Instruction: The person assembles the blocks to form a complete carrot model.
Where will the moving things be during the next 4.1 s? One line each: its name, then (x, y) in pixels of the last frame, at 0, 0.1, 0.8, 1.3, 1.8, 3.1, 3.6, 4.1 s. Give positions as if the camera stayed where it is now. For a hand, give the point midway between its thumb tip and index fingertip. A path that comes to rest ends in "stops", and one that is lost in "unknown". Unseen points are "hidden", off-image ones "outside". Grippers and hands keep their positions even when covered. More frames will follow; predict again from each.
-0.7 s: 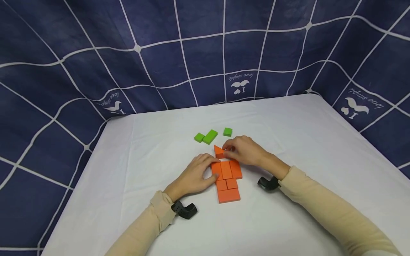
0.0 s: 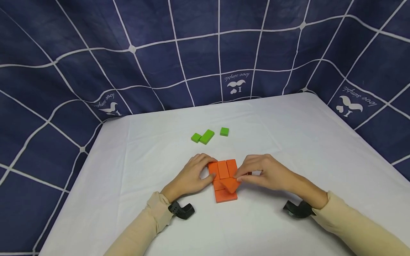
orange triangular block: (230, 185) (230, 199) (226, 205) stops
green rectangular block: (207, 137) (207, 137) (207, 137) (207, 137) (207, 137) (221, 157) stops
small green square block: (224, 132) (224, 132) (224, 132) (224, 132) (224, 132) (224, 132) (224, 132) (228, 147)
right hand: (236, 182) (236, 195) (234, 205) (230, 176) (207, 131) (221, 152) (226, 132) (230, 149)

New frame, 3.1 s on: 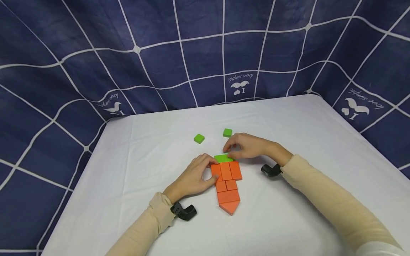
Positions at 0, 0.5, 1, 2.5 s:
small green square block: (227, 132) (228, 133) (231, 149) (232, 151)
left hand: (215, 172) (216, 172) (215, 172) (191, 141)
right hand: (224, 154) (229, 133) (233, 151) (232, 153)

